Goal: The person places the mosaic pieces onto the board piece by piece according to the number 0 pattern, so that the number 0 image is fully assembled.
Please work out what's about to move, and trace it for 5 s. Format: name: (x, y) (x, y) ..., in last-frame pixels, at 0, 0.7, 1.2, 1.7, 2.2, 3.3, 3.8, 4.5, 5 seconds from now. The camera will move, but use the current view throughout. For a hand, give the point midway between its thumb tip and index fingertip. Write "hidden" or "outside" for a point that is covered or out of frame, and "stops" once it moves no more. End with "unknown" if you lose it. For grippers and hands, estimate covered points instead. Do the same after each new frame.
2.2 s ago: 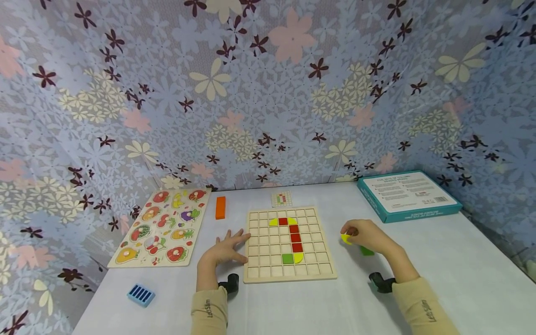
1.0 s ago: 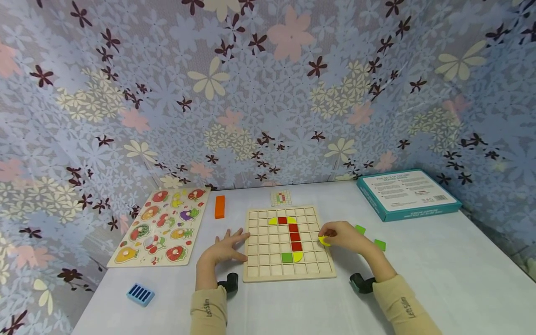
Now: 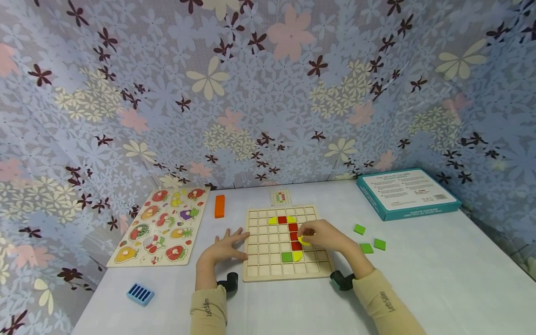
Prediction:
yellow quarter-circle tile: (303, 241) (288, 241) (280, 247) (276, 257) stops
right hand: (307, 237) (292, 238) (284, 243) (280, 252) (281, 254) (306, 236) (318, 231) (332, 225) (343, 222)

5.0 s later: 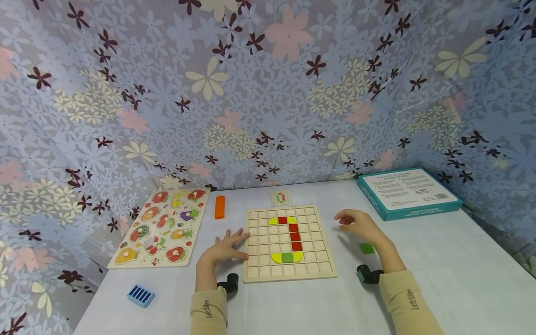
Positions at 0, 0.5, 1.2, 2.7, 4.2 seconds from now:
green square tile: hidden hidden (357, 230) (347, 226) (306, 224)
right hand: (343, 222) (357, 223) (361, 226) (352, 222) (310, 218)

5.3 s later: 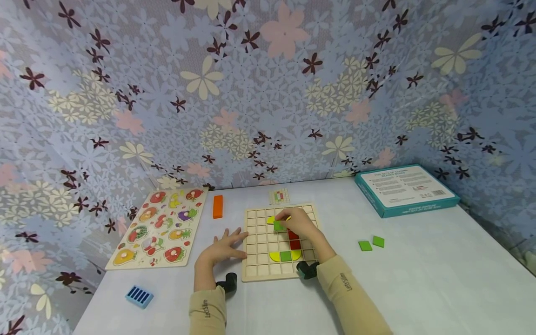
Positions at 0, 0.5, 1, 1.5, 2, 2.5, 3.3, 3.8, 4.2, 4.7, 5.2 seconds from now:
right hand: (284, 220) (280, 222) (281, 224) (281, 226) (281, 228) (284, 227) (309, 225) (328, 228) (343, 235) (359, 242) (361, 244)

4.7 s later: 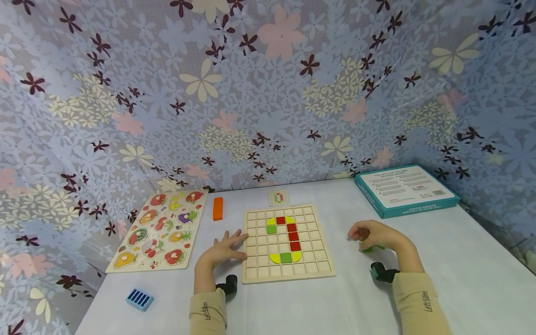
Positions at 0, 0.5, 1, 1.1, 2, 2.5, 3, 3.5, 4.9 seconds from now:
green square tile: (366, 248) (361, 244) (350, 238) (349, 238) (343, 234) (339, 232) (334, 231) (320, 227) (282, 231)
right hand: (359, 242) (361, 245) (350, 237) (349, 236) (345, 232) (345, 230) (340, 228) (325, 223) (288, 227)

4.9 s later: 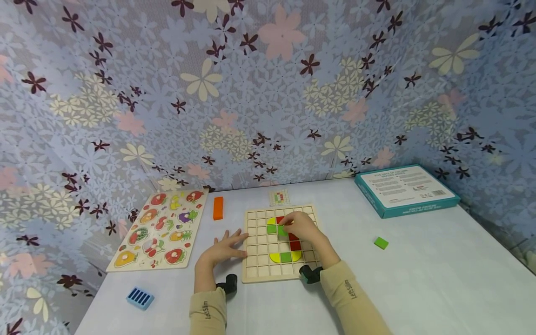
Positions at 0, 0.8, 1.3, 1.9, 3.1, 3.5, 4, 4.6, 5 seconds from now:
green square tile: (282, 231) (272, 238) stops
right hand: (288, 226) (279, 234) (281, 235) (282, 233) (328, 222) (341, 226) (361, 233) (379, 240) (383, 244)

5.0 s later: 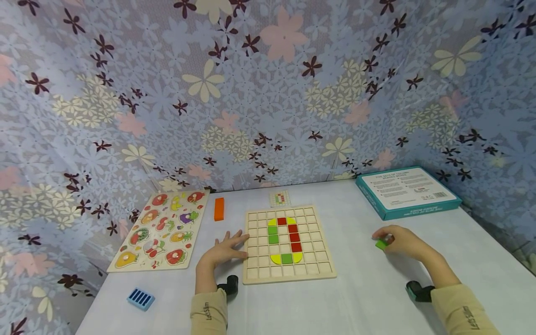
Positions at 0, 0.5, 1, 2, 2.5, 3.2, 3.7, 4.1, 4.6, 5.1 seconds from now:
green square tile: (382, 245) (381, 245) (380, 244) (350, 234) (332, 230) (314, 232) (301, 235) (289, 238) (277, 241) (274, 248)
right hand: (384, 244) (385, 245) (383, 246) (353, 233) (337, 228) (319, 229) (306, 231) (294, 234) (284, 238) (282, 244)

